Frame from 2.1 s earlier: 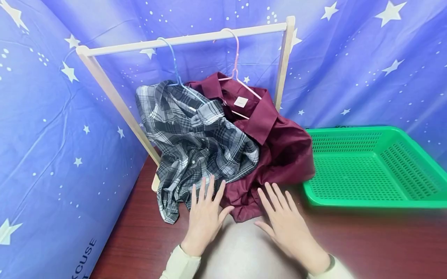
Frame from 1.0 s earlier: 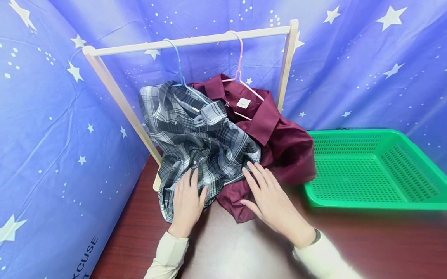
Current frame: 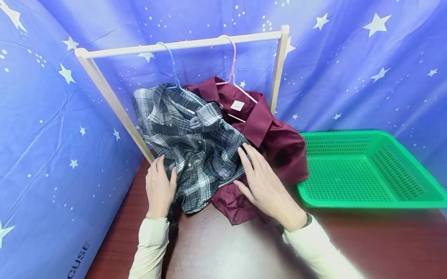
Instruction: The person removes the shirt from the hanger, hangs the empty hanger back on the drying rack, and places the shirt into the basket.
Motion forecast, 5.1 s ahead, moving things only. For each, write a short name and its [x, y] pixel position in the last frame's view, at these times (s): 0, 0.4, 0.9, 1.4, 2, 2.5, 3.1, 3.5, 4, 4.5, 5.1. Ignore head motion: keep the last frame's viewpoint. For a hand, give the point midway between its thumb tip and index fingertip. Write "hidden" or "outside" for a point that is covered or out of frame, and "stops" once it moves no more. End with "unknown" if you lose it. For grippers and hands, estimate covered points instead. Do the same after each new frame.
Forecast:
blue wire hanger: [179, 92] [179, 92] [179, 92] [179, 92] [179, 92] [179, 92] [179, 92] [177, 93] [177, 94] [174, 87] [190, 93]
left hand: [174, 161] [163, 157] [150, 152] [142, 147] [145, 145] stops
right hand: [243, 166] [246, 157] [247, 151] [242, 146] [240, 144] [237, 138] [230, 131] [229, 131] [228, 130] [229, 124] [244, 132]

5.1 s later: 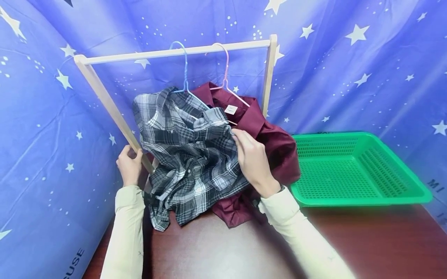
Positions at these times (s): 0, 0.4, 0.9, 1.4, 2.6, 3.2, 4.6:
black and white plaid shirt: [189, 153] [192, 155] [194, 150] [192, 158] [196, 173] [198, 180] [200, 186]
blue wire hanger: [186, 98] [190, 102] [192, 94] [185, 104] [195, 135] [199, 149] [200, 169]
left hand: [143, 148] [143, 148] [143, 148] [143, 148] [140, 155] [138, 151] [160, 187]
right hand: [238, 134] [242, 138] [245, 134] [245, 141] [256, 161] [261, 170] [263, 184]

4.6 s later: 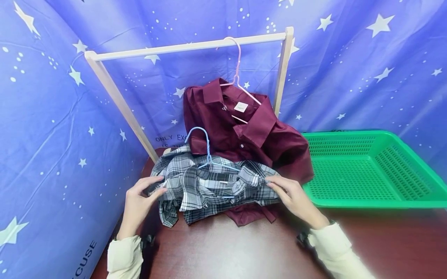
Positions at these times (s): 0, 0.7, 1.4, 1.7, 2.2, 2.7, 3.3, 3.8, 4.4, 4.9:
blue wire hanger: [210, 167] [209, 173] [207, 171] [207, 171] [203, 169] [202, 169] [201, 169] [199, 170] [195, 168] [194, 167]
left hand: [169, 184] [180, 186] [187, 179] [190, 176] [194, 173] [195, 172] [194, 172] [192, 170] [187, 169] [186, 167]
right hand: [274, 184] [272, 186] [269, 186] [269, 186] [265, 187] [261, 188] [241, 177] [240, 184] [253, 189] [263, 192]

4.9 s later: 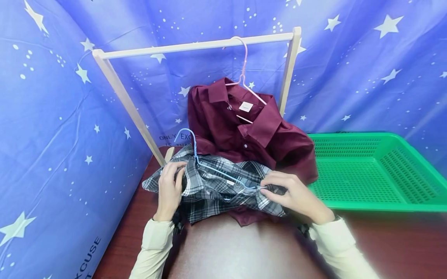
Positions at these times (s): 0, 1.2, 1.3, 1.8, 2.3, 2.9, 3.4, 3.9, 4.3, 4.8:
blue wire hanger: [198, 166] [192, 160] [194, 161] [195, 165] [199, 166] [201, 165] [206, 162] [212, 160] [215, 160] [220, 159]
left hand: [191, 166] [183, 162] [184, 163] [188, 165] [191, 166] [192, 165] [190, 165] [187, 165] [185, 168] [180, 166]
right hand: [267, 192] [277, 200] [277, 199] [270, 183] [253, 187] [256, 183] [264, 179] [272, 178] [279, 178] [285, 177]

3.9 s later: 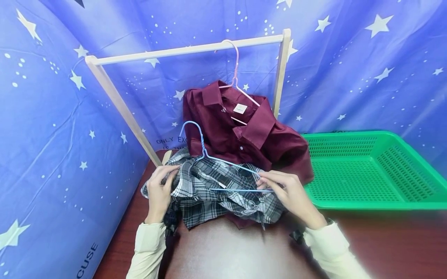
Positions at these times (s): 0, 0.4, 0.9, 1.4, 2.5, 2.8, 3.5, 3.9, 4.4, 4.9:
blue wire hanger: [207, 163] [210, 162] [215, 161] [223, 158] [235, 153] [239, 145] [235, 147] [234, 149] [233, 150] [227, 148]
left hand: [183, 168] [181, 171] [176, 169] [171, 169] [170, 172] [171, 175] [163, 165] [148, 153] [147, 144] [149, 142]
right hand: [267, 179] [274, 178] [280, 177] [289, 176] [303, 174] [307, 171] [303, 171] [301, 172] [299, 173] [294, 171]

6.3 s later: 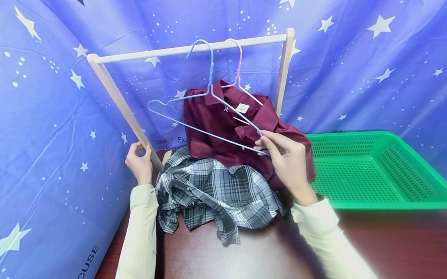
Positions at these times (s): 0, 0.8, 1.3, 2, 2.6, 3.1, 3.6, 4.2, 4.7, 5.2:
black and white plaid shirt: [215, 195] [215, 195] [215, 195] [215, 195] [215, 195] [215, 195] [215, 195] [207, 195] [203, 194] [201, 195]
blue wire hanger: [209, 104] [202, 96] [199, 98] [202, 104] stops
right hand: [267, 136] [257, 128] [251, 127] [243, 138] [245, 155] [235, 172] [218, 184] [202, 197] [198, 203] [198, 207]

